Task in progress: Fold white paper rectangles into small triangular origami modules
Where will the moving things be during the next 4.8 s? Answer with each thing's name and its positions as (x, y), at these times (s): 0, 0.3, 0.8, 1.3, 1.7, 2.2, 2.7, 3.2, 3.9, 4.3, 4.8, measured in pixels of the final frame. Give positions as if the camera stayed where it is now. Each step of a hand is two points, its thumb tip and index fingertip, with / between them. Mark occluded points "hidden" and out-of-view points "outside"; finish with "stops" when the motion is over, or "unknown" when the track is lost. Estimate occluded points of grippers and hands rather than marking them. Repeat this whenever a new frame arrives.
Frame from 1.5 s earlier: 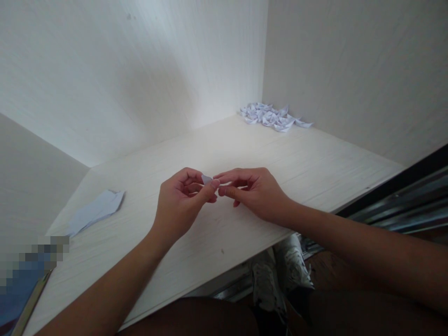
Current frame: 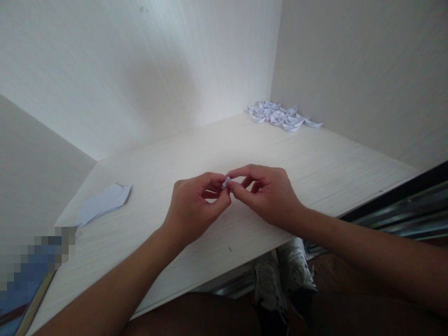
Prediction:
small folded white paper: (226, 183) (226, 182) (226, 181) (225, 182) (226, 184) (228, 187) (237, 196) (240, 199) (229, 183) stops
left hand: (229, 189)/(231, 183) (229, 188)/(230, 183) (230, 187)/(230, 183) (227, 188)/(229, 182) (225, 189)/(229, 182) (227, 191)/(231, 186) (240, 201)/(240, 195) (243, 198)/(241, 195) (220, 177)/(222, 179) (230, 182)/(228, 178) (229, 177)/(222, 164)
right hand: (228, 183)/(224, 178) (229, 185)/(223, 177) (232, 184)/(226, 176) (227, 183)/(226, 180) (228, 181)/(225, 181) (229, 184)/(227, 182) (233, 198)/(239, 191) (233, 196)/(240, 190) (237, 188)/(232, 176) (245, 195)/(233, 174) (236, 199)/(227, 179)

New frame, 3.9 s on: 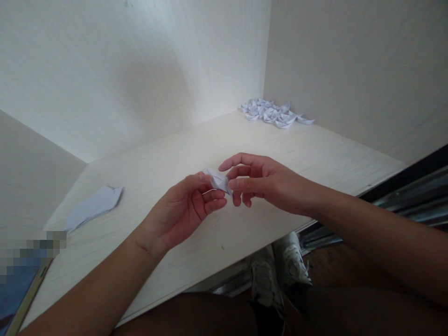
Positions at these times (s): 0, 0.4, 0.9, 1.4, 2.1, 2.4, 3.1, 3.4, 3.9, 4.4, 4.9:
small folded white paper: (219, 181) (219, 180) (216, 179) (214, 179) (211, 186) (209, 182) (205, 181) stops
left hand: (211, 176)/(213, 178) (219, 180)/(218, 177) (218, 175)/(212, 163) (228, 189)/(216, 159) (228, 189)/(216, 163) (216, 182)/(208, 162) (217, 183)/(207, 156) (220, 186)/(207, 156) (220, 188)/(209, 155) stops
right hand: (227, 186)/(222, 174) (235, 192)/(223, 172) (226, 197)/(217, 177) (226, 196)/(216, 181) (227, 199)/(209, 190) (223, 193)/(206, 189) (219, 191)/(200, 189) (219, 190)/(204, 185) (216, 190)/(219, 185) (218, 184)/(214, 187) (219, 186)/(217, 187)

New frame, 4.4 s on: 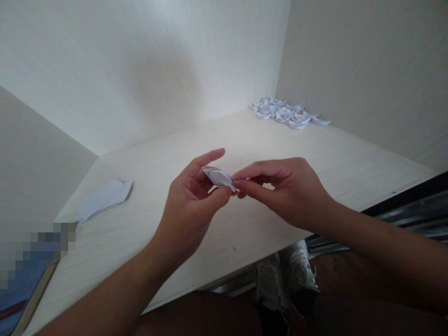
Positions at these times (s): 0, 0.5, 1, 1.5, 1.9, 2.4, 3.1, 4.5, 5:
small folded white paper: (220, 178) (220, 178) (222, 178) (226, 180) (229, 182) (224, 175) (238, 177) (251, 191) (225, 168)
left hand: (236, 185)/(225, 151) (236, 188)/(226, 151) (239, 192)/(229, 151) (241, 194)/(231, 150) (243, 195)/(233, 152) (235, 185)/(227, 154) (223, 161)/(231, 162) (248, 188)/(246, 192) (225, 165)/(216, 161)
right hand: (234, 184)/(230, 186) (235, 185)/(232, 186) (239, 186)/(232, 188) (235, 189)/(235, 179) (239, 206)/(244, 197) (232, 194)/(236, 189) (255, 180)/(260, 179) (242, 174)/(247, 175) (226, 177)/(231, 182)

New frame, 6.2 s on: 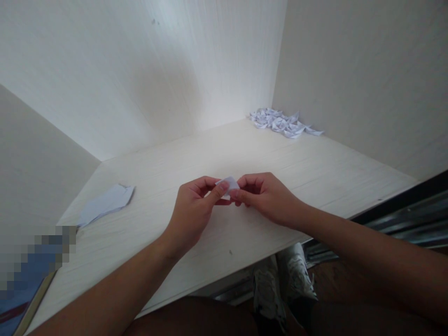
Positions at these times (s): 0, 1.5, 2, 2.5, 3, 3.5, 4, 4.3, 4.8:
small folded white paper: (229, 186) (228, 191) (222, 193) (224, 195) (226, 189) (217, 185) (221, 178) stops
left hand: (234, 182)/(231, 188) (231, 190)/(223, 198) (225, 184)/(220, 191) (224, 183)/(221, 191) (229, 185)/(225, 189) (227, 189)/(222, 180) (222, 184)/(224, 181) (228, 189)/(226, 176) (226, 189)/(225, 176)
right hand: (227, 193)/(233, 201) (223, 197)/(237, 208) (217, 196)/(234, 207) (220, 191)/(234, 203) (223, 187)/(237, 199) (222, 185)/(234, 195) (222, 178)/(229, 186) (224, 176)/(223, 171) (226, 184)/(223, 180)

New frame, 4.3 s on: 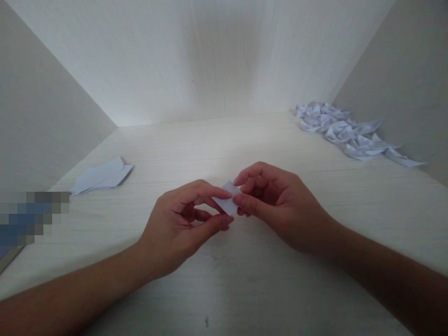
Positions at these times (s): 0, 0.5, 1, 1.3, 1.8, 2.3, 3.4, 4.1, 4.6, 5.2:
small folded white paper: (227, 199) (228, 200) (227, 195) (229, 192) (227, 190) (227, 191) (227, 189) (225, 192) stops
left hand: (233, 220)/(235, 200) (230, 218)/(233, 199) (228, 209)/(227, 200) (227, 205)/(226, 204) (221, 200)/(225, 201) (218, 201)/(223, 203) (219, 203)/(219, 193) (221, 198)/(217, 202) (220, 197)/(211, 194) (222, 200)/(224, 200)
right hand: (232, 198)/(234, 189) (231, 211)/(230, 201) (238, 204)/(233, 207) (235, 204)/(235, 205) (233, 199)/(236, 199) (226, 202)/(227, 190) (230, 192)/(233, 186) (228, 194)/(231, 202) (226, 194)/(236, 193) (228, 195)/(227, 204)

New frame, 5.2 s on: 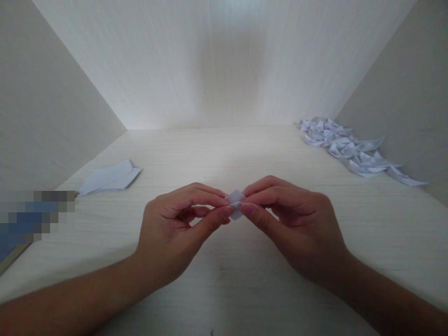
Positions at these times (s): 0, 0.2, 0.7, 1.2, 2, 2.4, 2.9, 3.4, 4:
small folded white paper: (236, 204) (236, 206) (234, 209) (235, 211) (234, 213) (234, 214) (234, 215) (235, 217) (234, 225)
left hand: (232, 209)/(235, 211) (233, 211)/(234, 214) (234, 210)/(231, 203) (235, 211)/(234, 204) (238, 211)/(233, 206) (240, 211)/(234, 205) (241, 211)/(234, 209) (243, 213)/(236, 206) (234, 222)/(218, 211)
right hand: (240, 205)/(239, 215) (237, 203)/(241, 210) (234, 204)/(239, 206) (237, 208)/(237, 211) (234, 207)/(238, 209) (239, 211)/(233, 216) (237, 214)/(233, 215) (229, 216)/(233, 214) (236, 220)/(233, 209)

